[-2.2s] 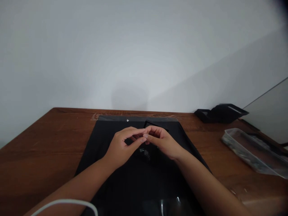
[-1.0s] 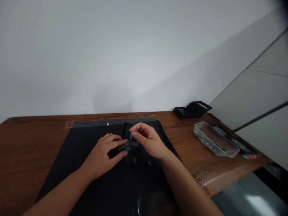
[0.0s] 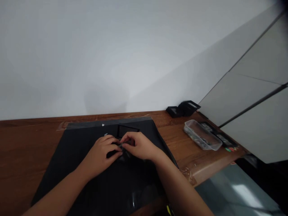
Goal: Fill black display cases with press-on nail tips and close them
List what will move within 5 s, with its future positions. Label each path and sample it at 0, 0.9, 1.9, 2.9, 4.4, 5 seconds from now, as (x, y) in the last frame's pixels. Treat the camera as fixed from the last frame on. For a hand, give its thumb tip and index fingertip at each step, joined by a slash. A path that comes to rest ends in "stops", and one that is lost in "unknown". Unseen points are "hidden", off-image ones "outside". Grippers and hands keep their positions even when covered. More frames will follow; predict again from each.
left hand: (120, 151)/(122, 152) (118, 145)/(119, 142) (122, 151)/(121, 148) (120, 149)/(121, 144) (117, 144)/(119, 136) (118, 145)/(119, 139)
right hand: (125, 146)/(122, 144) (131, 150)/(122, 141) (127, 151)/(121, 143) (124, 151)/(118, 141) (146, 163)/(143, 156) (145, 162)/(146, 159)

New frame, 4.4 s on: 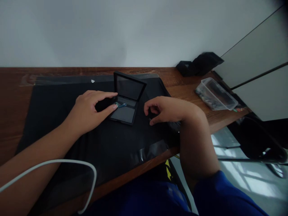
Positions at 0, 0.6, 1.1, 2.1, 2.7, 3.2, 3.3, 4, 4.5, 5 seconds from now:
small gray nail tip: hidden hidden hidden (146, 120) (137, 115) (129, 109) (128, 109) (131, 113) (127, 110) (127, 110)
left hand: (116, 105)/(117, 96) (116, 106)/(117, 101) (116, 106)/(117, 102) (118, 105)/(117, 103) (117, 105)/(117, 103) (119, 105)/(118, 103) (118, 106)/(118, 103) (118, 106)/(119, 103) stops
right hand: (152, 124)/(148, 118) (151, 123)/(152, 120) (152, 123)/(149, 118) (151, 120)/(149, 121) (149, 123)/(149, 123) (132, 108)/(131, 109) (132, 108)/(130, 110) (132, 112)/(131, 113) (133, 108)/(132, 108) (133, 113)/(126, 106)

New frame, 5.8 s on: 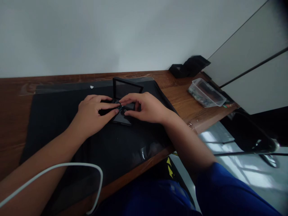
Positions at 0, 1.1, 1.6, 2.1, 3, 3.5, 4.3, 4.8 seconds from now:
left hand: (117, 109)/(119, 107) (118, 109)/(111, 111) (118, 111)/(120, 106) (119, 113)/(121, 114) (118, 111)/(119, 113) (119, 110)/(120, 107) (116, 109)/(114, 102) (114, 107)/(111, 102)
right hand: (127, 113)/(120, 104) (126, 114)/(118, 105) (128, 112)/(121, 107) (132, 113)/(122, 108) (128, 112)/(122, 109) (126, 111)/(122, 109) (123, 107)/(123, 104) (208, 83)/(207, 88)

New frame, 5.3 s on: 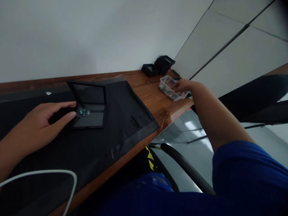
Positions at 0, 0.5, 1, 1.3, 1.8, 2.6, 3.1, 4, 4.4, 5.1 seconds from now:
silver striped nail tip: hidden hidden (174, 78) (134, 98) (98, 109) (101, 112) (98, 111) (101, 111) (99, 112) (97, 107)
left hand: (72, 112)/(74, 104) (75, 114)/(71, 99) (74, 113)/(73, 100) (76, 114)/(74, 99) (80, 117)/(78, 101) (80, 115)/(79, 102) (80, 115)/(79, 103) (77, 117)/(79, 105) (77, 117)/(80, 106) (74, 111)/(77, 104)
right hand: (172, 94)/(172, 92) (177, 87)/(174, 86) (175, 79)/(173, 79) (135, 97)/(132, 96) (103, 107)/(97, 110) (101, 112)/(99, 112) (96, 115)/(98, 110) (100, 118)/(99, 107) (98, 117)/(99, 108) (97, 109)/(99, 101)

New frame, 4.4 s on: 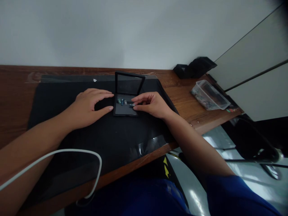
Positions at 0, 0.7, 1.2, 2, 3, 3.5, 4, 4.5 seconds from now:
silver striped nail tip: (132, 105) (135, 100) (131, 110) stops
left hand: (113, 106)/(114, 97) (116, 100)/(117, 94) (131, 109)/(131, 110) (131, 110)/(136, 107) (131, 111)/(138, 103) (130, 112)/(138, 105) (128, 111)/(137, 106) (130, 112)/(136, 107)
right hand: (131, 110)/(131, 102) (137, 103)/(136, 95) (134, 112)/(131, 103) (133, 110)/(131, 103) (131, 116)/(131, 103) (131, 115)/(131, 104) (130, 117)/(131, 105) (131, 118)/(130, 105)

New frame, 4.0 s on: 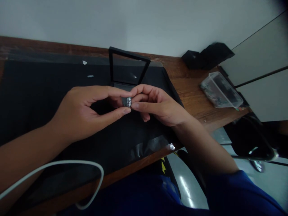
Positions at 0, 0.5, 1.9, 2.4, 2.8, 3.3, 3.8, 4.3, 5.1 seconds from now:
silver striped nail tip: (129, 102) (129, 103) (130, 105) (125, 101) (125, 102) (124, 104) (125, 106) (125, 107) (127, 110)
left hand: (126, 106)/(137, 99) (127, 107)/(135, 101) (130, 108)/(134, 102) (124, 103)/(126, 93) (123, 104)/(126, 98) (123, 105)/(126, 99) (125, 111)/(129, 105) (123, 112)/(126, 104) (126, 116)/(124, 114)
right hand: (128, 114)/(129, 98) (128, 115)/(128, 98) (129, 107)/(130, 99) (126, 104)/(127, 89) (127, 106)/(122, 95) (130, 107)/(120, 100) (130, 109)/(120, 110) (126, 110)/(124, 103) (125, 110)/(121, 110)

